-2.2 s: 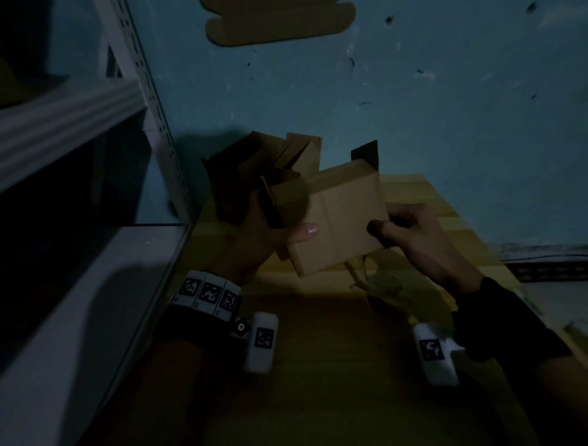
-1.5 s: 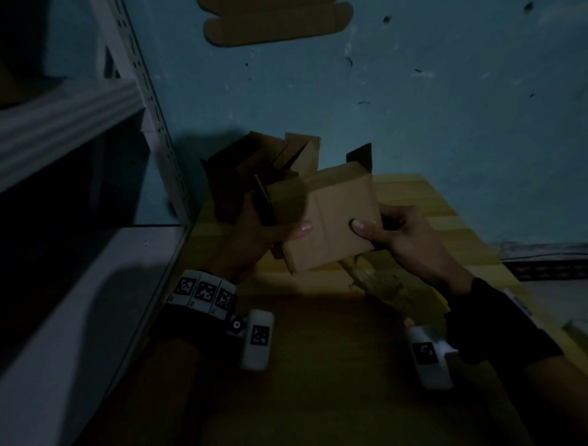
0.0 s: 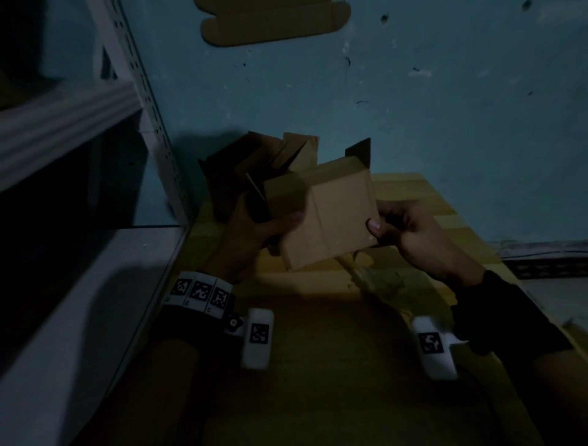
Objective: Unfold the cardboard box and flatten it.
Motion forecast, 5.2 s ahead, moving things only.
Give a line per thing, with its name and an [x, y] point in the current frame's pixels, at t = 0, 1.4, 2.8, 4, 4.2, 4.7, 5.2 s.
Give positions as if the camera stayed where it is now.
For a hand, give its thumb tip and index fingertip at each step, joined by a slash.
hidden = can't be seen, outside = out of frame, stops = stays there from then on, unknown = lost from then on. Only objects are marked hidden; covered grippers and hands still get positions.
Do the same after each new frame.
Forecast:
small brown cardboard box: [320, 211] [314, 209] [304, 205] [296, 196] [300, 200] [302, 216] [297, 205]
strip of clear packing tape: [355, 267] [362, 267] [359, 260] [324, 282] [329, 285] [319, 286] [326, 275]
left hand: [304, 218]/[273, 187] [291, 214]/[273, 187] [270, 204]/[288, 197] [261, 193]/[274, 187] [266, 197]/[276, 190] [279, 208]/[280, 195] [286, 192]/[274, 187]
right hand: [370, 218]/[351, 212] [370, 228]/[353, 208] [375, 209]/[384, 230] [402, 222]/[410, 235] [396, 203]/[400, 226] [349, 255]/[356, 263] [331, 254]/[359, 232]

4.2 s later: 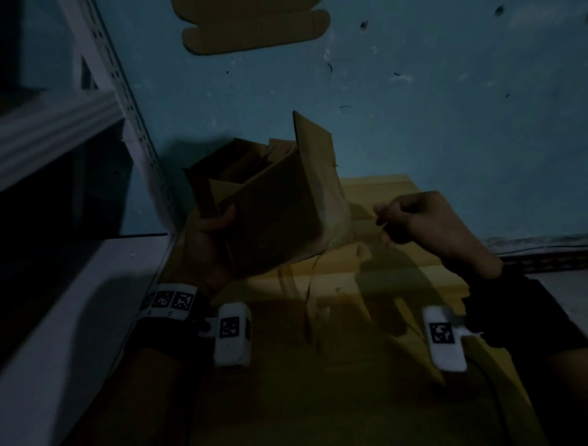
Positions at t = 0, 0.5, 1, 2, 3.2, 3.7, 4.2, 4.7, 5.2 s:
small brown cardboard box: [283, 206] [285, 223] [280, 211] [300, 245] stops
strip of clear packing tape: [314, 290] [304, 292] [311, 280] [358, 264] hidden hidden hidden hidden [355, 266]
left hand: [246, 205]/[260, 196] [260, 215]/[264, 201] [267, 199]/[259, 194] [268, 221]/[276, 242] [274, 231]/[280, 237] [283, 230]/[275, 230] [281, 233]/[276, 232] [282, 233]/[278, 232] [288, 231]/[271, 237]
right hand: [378, 206]/[383, 228] [331, 260]/[340, 267] [315, 259]/[343, 236] [348, 254]/[330, 202] [327, 261]/[335, 236] [322, 270]/[328, 255] [327, 272]/[327, 270] [329, 270]/[331, 264] [330, 252]/[332, 273]

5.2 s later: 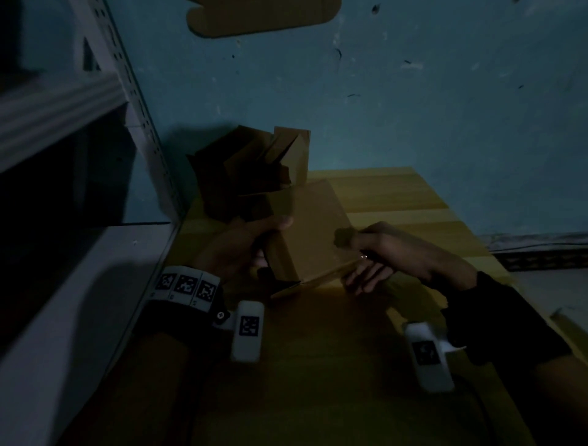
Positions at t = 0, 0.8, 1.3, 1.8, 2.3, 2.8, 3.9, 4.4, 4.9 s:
small brown cardboard box: [305, 235] [306, 236] [307, 236] [307, 238] [308, 243] [309, 246] [311, 250] [308, 250] [307, 246]
strip of clear packing tape: [362, 257] [354, 259] [359, 257] [356, 265] [354, 265] [353, 270] [357, 272] [352, 271] [354, 259]
left hand: [294, 219]/[276, 226] [293, 222]/[287, 239] [290, 217]/[284, 235] [292, 215]/[279, 225] [293, 217]/[272, 221] [292, 218]/[276, 224] [295, 224]/[284, 229] [291, 226]/[286, 232] [287, 218]/[290, 228]
right hand: [336, 242]/[338, 263] [338, 261]/[333, 258] [334, 236]/[335, 258] [340, 264]/[335, 271] [350, 264]/[344, 285] [329, 260]/[329, 273] [334, 261]/[332, 270] [355, 276]/[345, 287] [355, 241]/[351, 265]

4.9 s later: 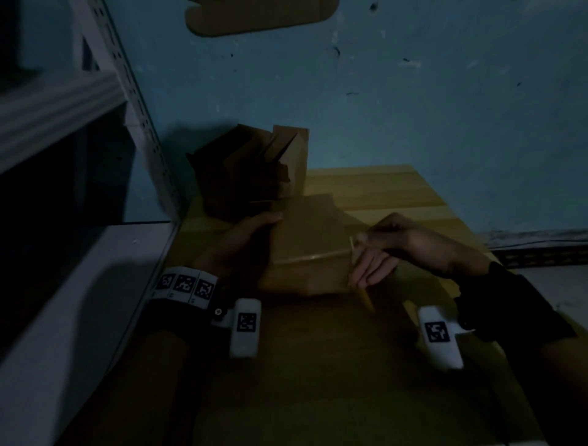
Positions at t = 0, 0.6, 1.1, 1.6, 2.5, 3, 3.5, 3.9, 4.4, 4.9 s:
small brown cardboard box: [306, 244] [306, 239] [295, 229] [294, 224] [289, 202] [283, 201] [279, 200] [324, 205] [321, 211] [300, 216]
strip of clear packing tape: [353, 256] [358, 251] [354, 233] [354, 231] [362, 237] [365, 240] [364, 236] [399, 210] [389, 211] [363, 219]
left hand: [286, 216]/[289, 225] [288, 212]/[288, 220] [270, 197]/[279, 208] [280, 203]/[289, 207] [284, 217]/[266, 207] unknown
right hand: [354, 238]/[350, 262] [359, 241]/[375, 256] [357, 210]/[364, 238] [346, 213]/[351, 227] [345, 204]/[360, 246] [351, 213]/[364, 238] [360, 223]/[368, 240] [394, 200]/[400, 215] [386, 201]/[393, 220] [359, 213]/[367, 219]

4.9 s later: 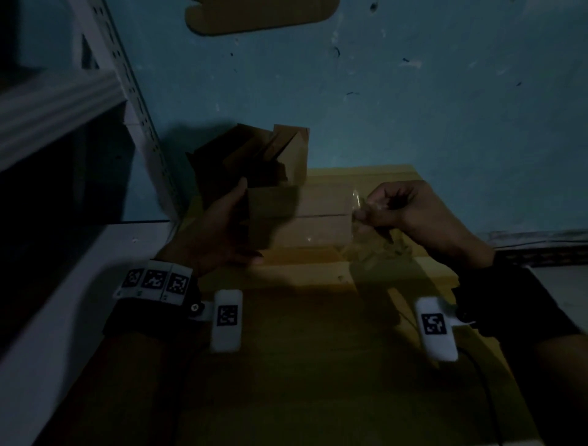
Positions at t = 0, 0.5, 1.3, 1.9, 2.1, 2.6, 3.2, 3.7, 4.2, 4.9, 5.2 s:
small brown cardboard box: [300, 216] [286, 233] [293, 242] [288, 246] [286, 246] [288, 248] [287, 239] [293, 226] [288, 223] [285, 216] [288, 221]
strip of clear packing tape: [362, 219] [340, 241] [343, 252] [342, 254] [346, 246] [354, 247] [389, 189] [400, 231] [388, 229] [362, 254] [410, 252]
left hand: [248, 181]/[276, 200] [265, 196]/[276, 206] [269, 205]/[280, 216] [267, 209]/[278, 219] [261, 206]/[271, 214] [267, 203]/[278, 207] [257, 201]/[268, 208] [256, 189]/[266, 192] [248, 185]/[263, 190] [237, 181]/[262, 179] [241, 182]/[263, 178]
right hand: [358, 213]/[366, 219] [336, 246]/[340, 236] [335, 256]/[335, 212] [339, 252]/[337, 221] [344, 231]/[343, 223] [347, 232]/[347, 219] [392, 179]/[393, 204] [419, 245]/[418, 227] [396, 238]/[420, 234] [365, 270]/[361, 263] [395, 237]/[404, 254]

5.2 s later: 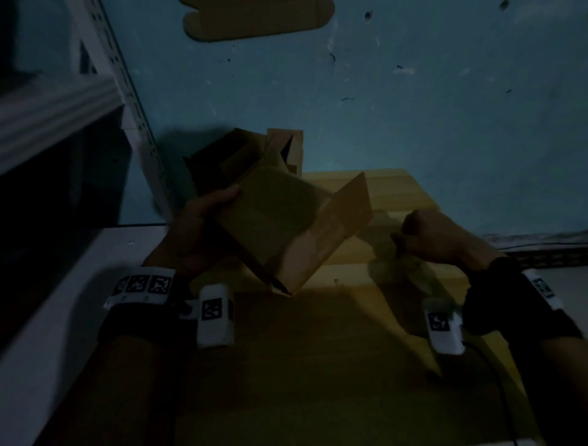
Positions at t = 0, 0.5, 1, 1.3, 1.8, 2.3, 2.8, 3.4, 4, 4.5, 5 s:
small brown cardboard box: [285, 225] [282, 219] [285, 200] [283, 196] [302, 192] [304, 185] [304, 182] [305, 185] [308, 193] [314, 190] [311, 187]
strip of clear packing tape: [404, 256] [425, 252] [397, 247] stops
left hand: [239, 187]/[260, 183] [233, 184]/[257, 179] [231, 175]/[255, 171] [228, 174]/[263, 172] [239, 163]/[262, 173] [268, 180]/[268, 177] [270, 214]/[270, 179] [268, 240]/[269, 184] [282, 224]/[263, 168] [284, 215]/[263, 174] [288, 210]/[259, 169]
right hand: [390, 240]/[399, 257] [420, 237]/[412, 233] [402, 174]/[392, 175] [372, 187]/[366, 172] [326, 251]/[391, 137] [330, 230]/[388, 135] [332, 228]/[380, 136] [336, 224]/[383, 133] [354, 193]/[386, 137] [380, 192]/[386, 136] [358, 226]/[383, 135]

